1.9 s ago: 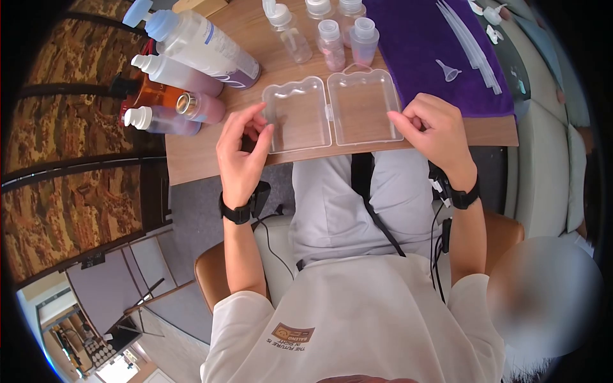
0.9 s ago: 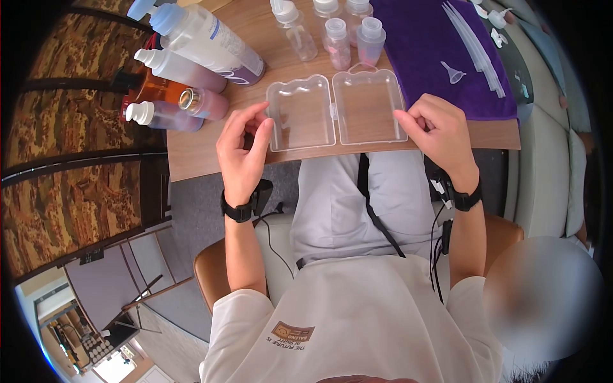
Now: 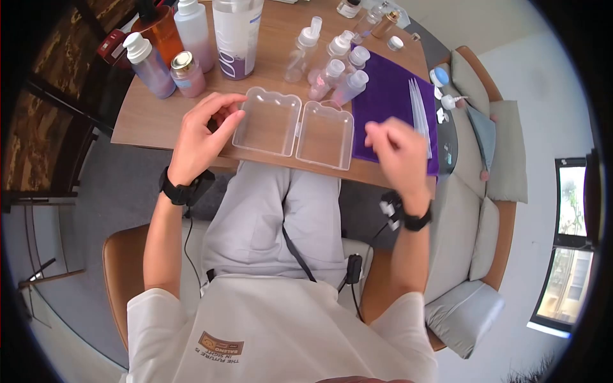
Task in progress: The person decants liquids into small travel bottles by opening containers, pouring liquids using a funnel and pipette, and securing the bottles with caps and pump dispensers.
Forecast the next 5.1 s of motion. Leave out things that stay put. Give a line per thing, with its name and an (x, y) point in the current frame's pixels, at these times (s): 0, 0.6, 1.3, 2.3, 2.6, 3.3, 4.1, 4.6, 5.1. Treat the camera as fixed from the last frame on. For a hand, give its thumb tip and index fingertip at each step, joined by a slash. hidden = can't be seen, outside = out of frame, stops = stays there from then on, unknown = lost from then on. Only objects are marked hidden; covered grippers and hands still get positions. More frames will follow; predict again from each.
small clear travel bottle: (298, 63) (298, 63) (321, 97) (344, 111) (345, 116) (343, 111) (345, 113) (342, 120) (331, 127)
small white pump with dip tube: (309, 34) (308, 39) (347, 72) (370, 94) (369, 100) (368, 97) (369, 94) (443, 85) (441, 104)
left hand: (239, 115)/(243, 101) (239, 117)/(242, 102) (335, 116)/(325, 74) (365, 140)/(344, 108) (365, 142)/(346, 110) (361, 139)/(344, 108) (363, 140)/(347, 108) (352, 145)/(343, 109) (342, 146)/(339, 108)
right hand: (367, 128)/(372, 137) (310, 25)/(326, 22) (387, 74)/(374, 50) (366, 111)/(392, 57) (366, 110)/(395, 52) (360, 111)/(386, 55) (367, 110)/(390, 61) (448, 93)/(464, 68) (440, 105)/(454, 89)

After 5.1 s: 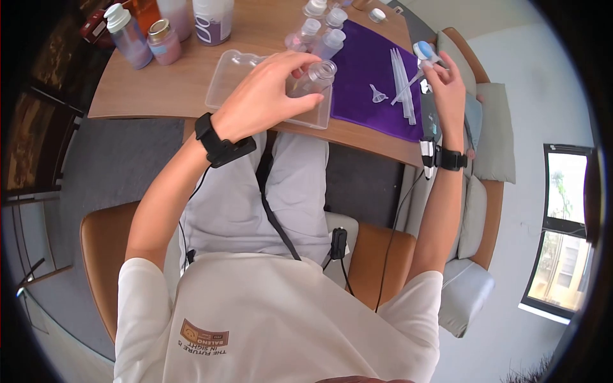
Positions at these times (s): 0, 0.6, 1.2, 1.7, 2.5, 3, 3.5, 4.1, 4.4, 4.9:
small white pump with dip tube: (424, 68) (384, 75) stops
small clear funnel: (377, 96) (377, 96) (387, 61) (346, 60) (337, 64) stops
large Dove bottle: (213, 14) (213, 14) (213, 14) (213, 14) (213, 14) (213, 14) outside outside (237, 12) (231, 15)
left hand: (320, 98)/(316, 62) (238, 62)/(240, 42) (213, 54)/(219, 43) (215, 54)/(219, 46) (202, 39)/(195, 7) outside outside outside outside outside
right hand: (424, 67)/(438, 54) (396, 95)/(395, 90) (390, 70)/(384, 78) (361, 68)/(359, 83) (358, 109)/(360, 125) (362, 109)/(361, 125) (360, 109)/(359, 124) (425, 28)/(416, 19) outside unknown

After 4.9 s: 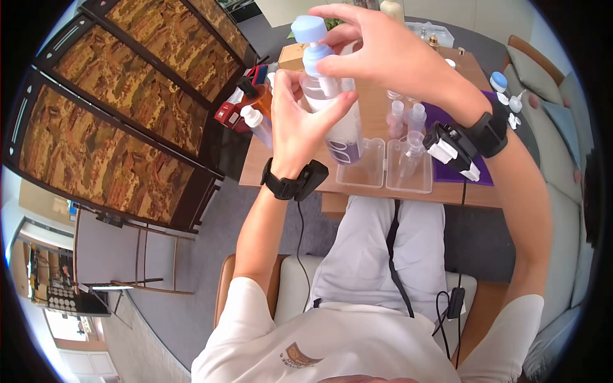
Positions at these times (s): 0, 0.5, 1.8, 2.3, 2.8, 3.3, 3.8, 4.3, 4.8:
large Dove bottle: (335, 117) (337, 122) (337, 120) (336, 121) (339, 118) (337, 120) (340, 124) (345, 124) (353, 115)
large blue pump with dip tube: (316, 56) (323, 65) (342, 35) (346, 37) (361, 43) (486, 56) (452, 137) (452, 115) (452, 115)
left hand: (356, 98)/(312, 82) (357, 104)/(315, 89) (357, 108)/(316, 93) (358, 108)/(317, 93) (360, 105)/(321, 91) (356, 108)/(320, 95) (360, 117)/(323, 98) (363, 120)/(325, 98) (362, 112)/(330, 90)
right hand: (314, 53)/(318, 23) (315, 76)/(317, 20) outside outside outside (484, 68)/(485, 44) (464, 142)/(449, 135) (457, 123)/(453, 112) (357, 150)/(364, 106)

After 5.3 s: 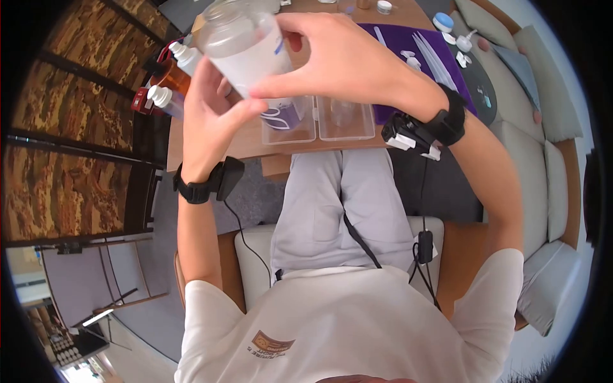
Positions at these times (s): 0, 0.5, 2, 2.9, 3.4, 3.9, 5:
large Dove bottle: (257, 65) (251, 73) (269, 94) (278, 88) (281, 85) (279, 82) (276, 79)
left hand: (266, 99)/(235, 48) (266, 121)/(251, 85) (280, 120)/(257, 79) (275, 114)/(264, 69) (270, 112)/(266, 64) (265, 106)/(266, 61) (263, 101)/(268, 55)
right hand: (260, 92)/(267, 48) (286, 114)/(283, 66) (358, 78)/(367, 106) (356, 76)/(368, 98) (356, 76)/(366, 98) (357, 77)/(366, 98) (365, 81)/(363, 99)

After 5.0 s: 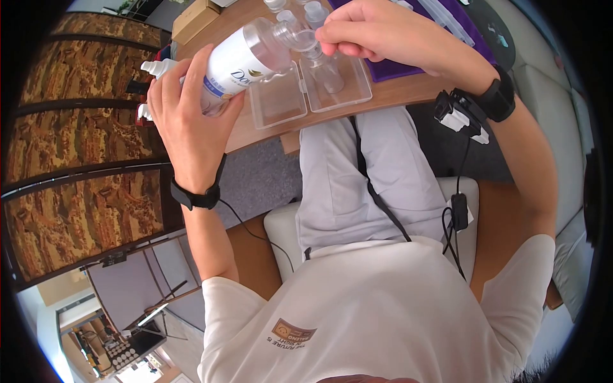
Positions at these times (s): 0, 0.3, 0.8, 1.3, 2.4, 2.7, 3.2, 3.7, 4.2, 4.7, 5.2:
large Dove bottle: (236, 66) (235, 66) (234, 64) (234, 65) (234, 63) (232, 59) (197, 63) (225, 72) (240, 72) stops
left hand: (233, 91)/(214, 48) (234, 90)/(214, 48) (231, 90)/(212, 49) (232, 90)/(213, 48) (235, 88)/(215, 46) (239, 85)/(209, 46) (233, 81)/(195, 57) (252, 86)/(223, 64) (267, 90)/(239, 64) (209, 114)/(221, 82) (190, 110)/(225, 121)

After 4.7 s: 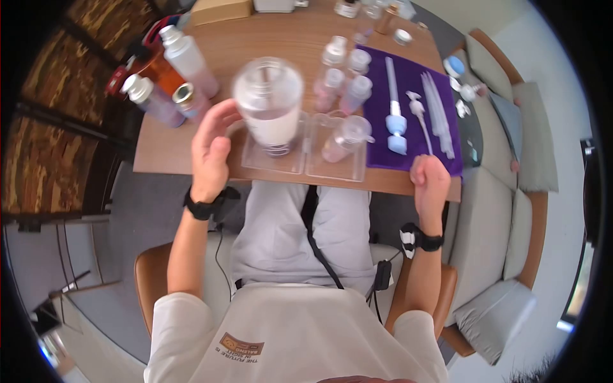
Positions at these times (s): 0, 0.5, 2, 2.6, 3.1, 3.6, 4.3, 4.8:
large blue pump with dip tube: (396, 123) (396, 123) (396, 123) (410, 113) (494, 61) hidden (264, 22) (273, 59)
left hand: (222, 141)/(235, 101) (190, 115)/(218, 145) (208, 112)/(213, 151) (210, 112)/(215, 150) stops
right hand: (427, 159)/(419, 173) (428, 156)/(420, 171) (418, 134)/(411, 121) (418, 131)/(408, 112) (494, 70)/(510, 46) unknown

